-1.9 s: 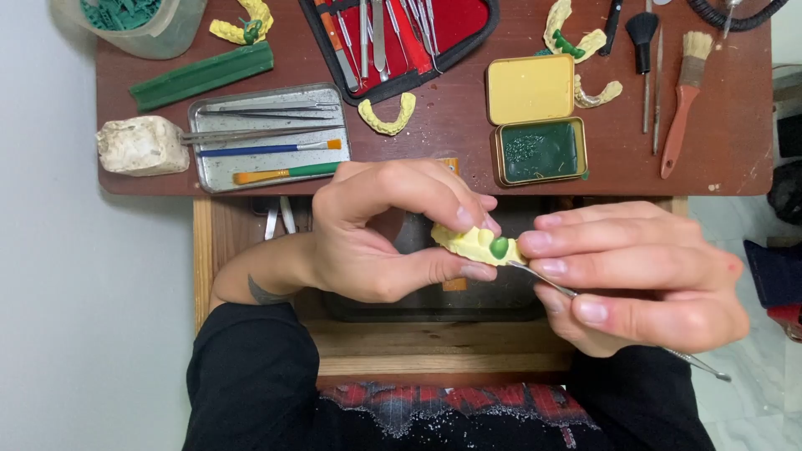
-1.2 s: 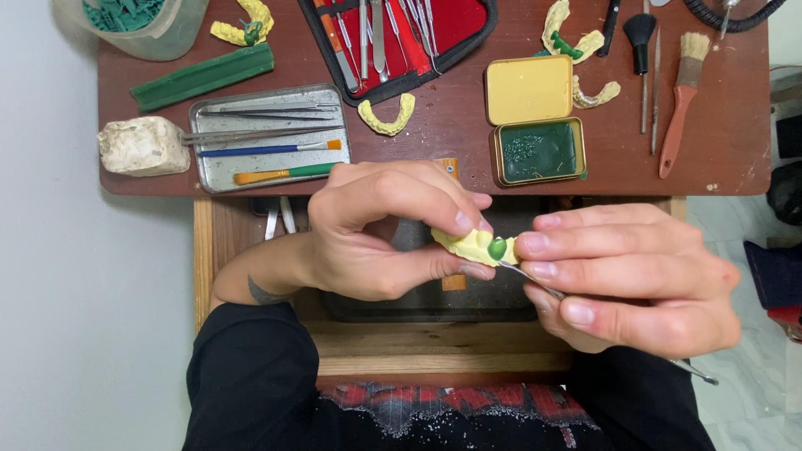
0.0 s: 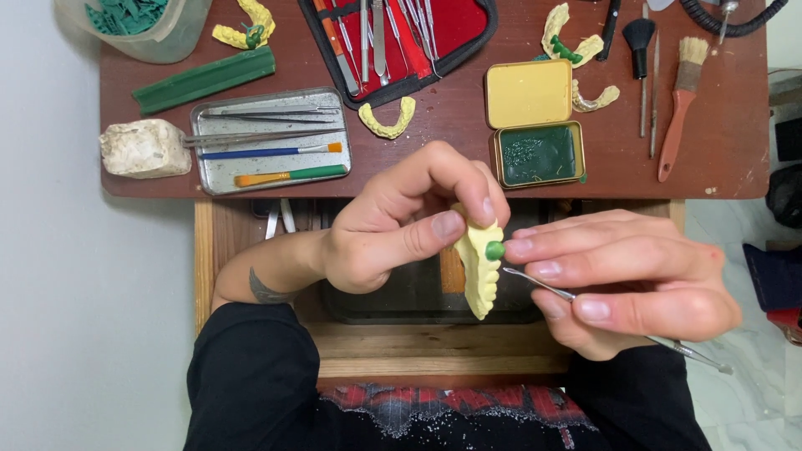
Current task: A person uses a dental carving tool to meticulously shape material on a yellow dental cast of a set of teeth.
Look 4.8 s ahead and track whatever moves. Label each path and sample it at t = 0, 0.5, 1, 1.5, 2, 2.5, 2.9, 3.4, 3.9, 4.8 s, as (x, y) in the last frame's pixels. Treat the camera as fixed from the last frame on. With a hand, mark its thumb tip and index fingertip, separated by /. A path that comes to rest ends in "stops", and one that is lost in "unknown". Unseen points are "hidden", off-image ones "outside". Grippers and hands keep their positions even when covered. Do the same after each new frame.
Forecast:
yellow dental cast with a green wax tooth: (480, 266) (479, 271) (486, 255) (490, 252) (490, 251) (465, 256) (461, 251) (460, 251) (461, 246) (464, 254)
metal dental carving tool: (617, 319) (611, 323) (606, 327) (604, 334) (601, 332) (631, 289) (617, 286) (609, 282) (604, 281) (586, 298)
left hand: (456, 220)/(481, 215) (462, 221)/(488, 220) (466, 219)/(492, 207) (466, 231)/(490, 217) (459, 239)/(472, 223) (472, 291)/(463, 233) (478, 286)/(467, 236) (485, 281)/(469, 238) (481, 273)/(472, 230) (486, 274)/(465, 235)
right hand: (538, 296)/(587, 309) (531, 301)/(585, 316) (529, 286)/(573, 301) (520, 278)/(561, 299) (517, 280)/(566, 303) (522, 287)/(573, 277) (509, 284)/(560, 273) (501, 280)/(558, 273) (503, 279)/(552, 278) (502, 284)/(549, 292)

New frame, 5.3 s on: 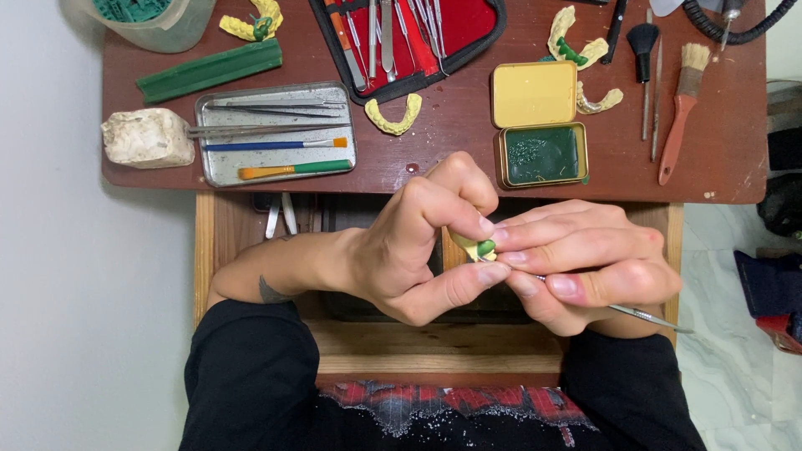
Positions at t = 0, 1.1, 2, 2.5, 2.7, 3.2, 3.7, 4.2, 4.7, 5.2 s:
yellow dental cast with a green wax tooth: (475, 247) (475, 235) (489, 218) (511, 228) (514, 241) (515, 243) (522, 202) (528, 211) (523, 177) (480, 209)
metal dental carving tool: (586, 296) (577, 292) (629, 281) (632, 245) (651, 256) (652, 260) (683, 230) (693, 232) (639, 261) (639, 297)
left hand: (495, 264)/(477, 228) (490, 249)/(474, 220) (519, 240)/(492, 200) (516, 253)/(498, 213) (507, 258)/(497, 214) (500, 265)/(491, 226) (515, 272)/(497, 172) (512, 269)/(506, 194) (502, 189)/(504, 191) (476, 214)/(462, 193)
right hand: (514, 275)/(556, 287) (516, 269)/(548, 283) (536, 256)/(597, 259) (527, 234)/(578, 244) (557, 249)/(608, 249) (550, 248)/(612, 253) (567, 229)/(640, 225) (571, 254)/(638, 227) (511, 226)/(606, 244) (645, 331)/(564, 270)

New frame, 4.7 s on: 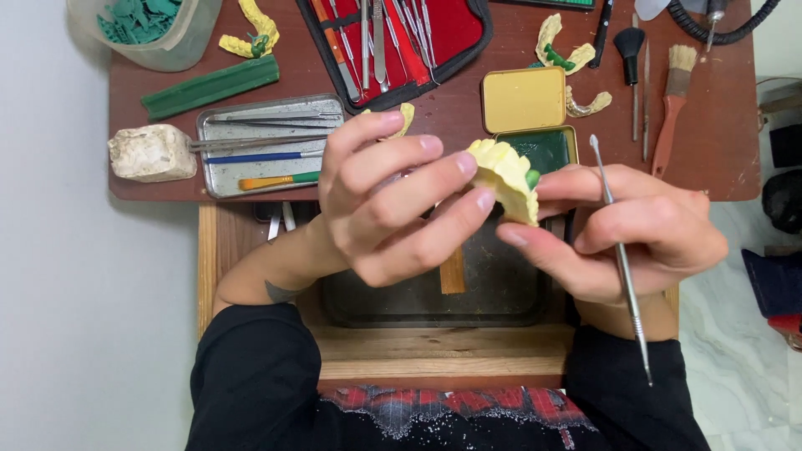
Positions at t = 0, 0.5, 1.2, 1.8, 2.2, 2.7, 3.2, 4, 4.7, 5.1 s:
yellow dental cast with a green wax tooth: (505, 179) (462, 211) (491, 223) (492, 244) (489, 254) (496, 251) (491, 254) (497, 265) stops
metal dental carving tool: (622, 258) (616, 291) (632, 277) (621, 290) (622, 294) (657, 263) (653, 253) stops
left hand: (483, 191)/(484, 192) (461, 216)/(441, 195) (490, 247)/(456, 206) (471, 269)/(460, 261) (481, 294)/(464, 254) (473, 316)/(469, 225) (473, 338)/(458, 224) (491, 351)/(460, 247) (477, 313)/(470, 260) (482, 312)/(475, 257)
right hand: (498, 227)/(589, 242) (619, 324)/(548, 268) (512, 256)/(594, 259) (515, 265)/(590, 272) (511, 274)/(588, 274) (544, 270)/(611, 251) (546, 257)/(600, 240) (548, 268)/(600, 243) (539, 276)/(602, 255) (539, 268)/(601, 248)

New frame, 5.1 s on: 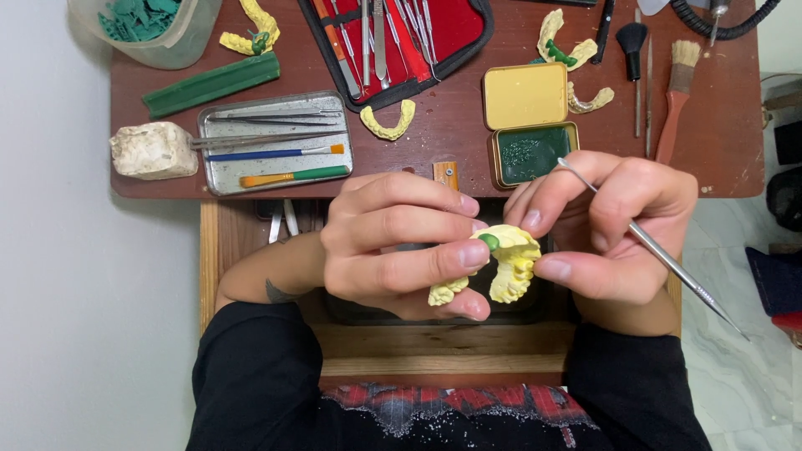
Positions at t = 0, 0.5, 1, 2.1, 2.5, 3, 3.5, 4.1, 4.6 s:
yellow dental cast with a green wax tooth: (500, 254) (499, 250) (501, 245) (500, 235) (503, 223) (500, 228) (506, 227) (497, 237) (487, 232)
metal dental carving tool: (654, 248) (656, 246) (657, 243) (663, 240) (642, 298) (632, 299) (634, 286) (619, 276) (605, 282)
left hand: (483, 306)/(475, 251) (491, 321)/(471, 242) (491, 304)/(462, 237) (504, 313)/(461, 241) (461, 235)/(451, 219) (446, 230)/(444, 225) (478, 256)/(458, 231) (467, 263)/(468, 238) (466, 250)/(489, 195)
right hand: (540, 264)/(602, 243) (545, 257)/(599, 239) (552, 249)/(609, 235) (554, 258)/(618, 225) (538, 260)/(620, 295) (532, 263)/(609, 284) (534, 248)/(607, 263) (525, 234)/(585, 255) (521, 255)/(573, 257)

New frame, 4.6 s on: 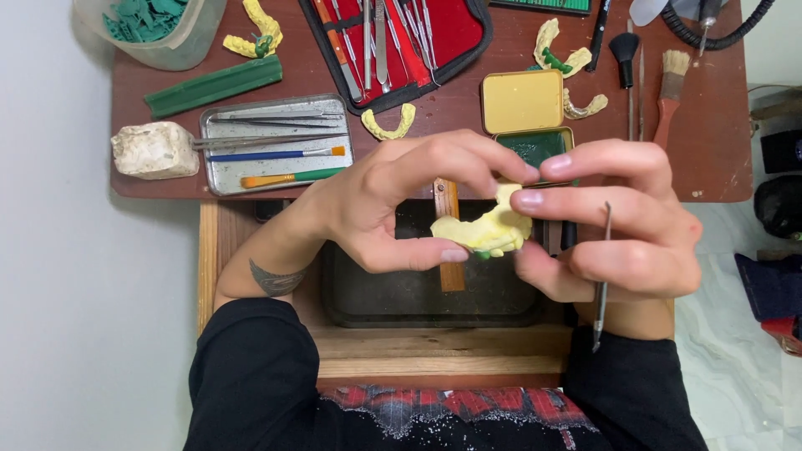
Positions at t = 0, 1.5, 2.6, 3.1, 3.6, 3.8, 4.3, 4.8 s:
yellow dental cast with a green wax tooth: (489, 231) (481, 192) (495, 214) (511, 205) (516, 209) (518, 210) (506, 208) (498, 215)
metal dental carving tool: (603, 278) (658, 364) (650, 290) (630, 315) (618, 331) (615, 334) (613, 347) (625, 324)
left hand: (468, 248)/(491, 193) (470, 223)/(461, 190) (476, 249)/(476, 213) (482, 238)/(475, 212) (482, 246)/(480, 221) (480, 247)/(478, 223) (460, 252)/(457, 230) (463, 252)/(455, 241)
right hand: (522, 252)/(571, 255) (614, 385)/(622, 410) (552, 277)/(605, 262) (521, 275)/(572, 277) (517, 277)/(554, 288) (514, 279)/(552, 293) (519, 292)/(561, 303) (510, 295)/(561, 298)

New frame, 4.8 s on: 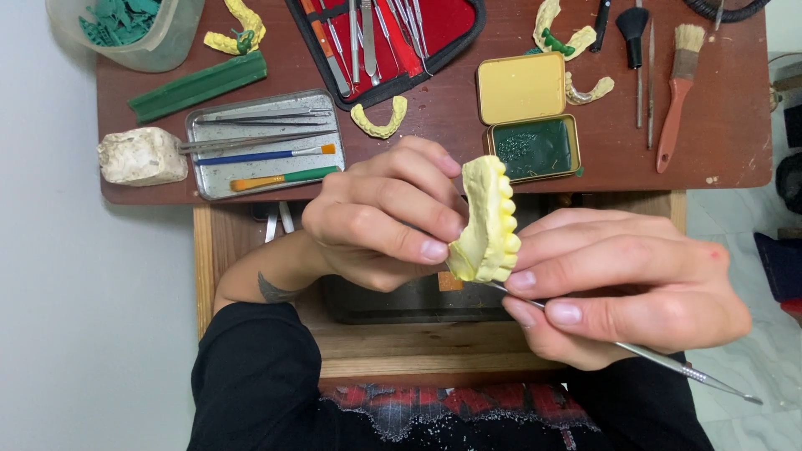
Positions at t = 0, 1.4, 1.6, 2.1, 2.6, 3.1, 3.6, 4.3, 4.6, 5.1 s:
yellow dental cast with a green wax tooth: (487, 223) (502, 204) (500, 201) (497, 202) (500, 201) (494, 205) (501, 207) (498, 214) (496, 219) (496, 212)
metal dental carving tool: (624, 343) (645, 298) (643, 297) (640, 308) (642, 287) (644, 304) (644, 294) (645, 290) (639, 310) (628, 307)
left hand: (451, 263)/(441, 253) (461, 240)/(458, 241) (463, 238)/(457, 238) (457, 238)/(457, 243) (460, 235)/(460, 239) (453, 242)/(455, 246) (458, 240)/(460, 245) (459, 247)/(458, 252) (451, 251)/(454, 252) (462, 258)/(451, 248)
right hand: (502, 307)/(555, 315) (511, 289)/(564, 278) (513, 282)/(565, 275) (505, 284)/(559, 279) (511, 280)/(565, 276) (518, 283)/(571, 281) (517, 288)/(566, 278) (535, 289)/(582, 280) (518, 297)/(570, 297) (529, 303)/(550, 300)

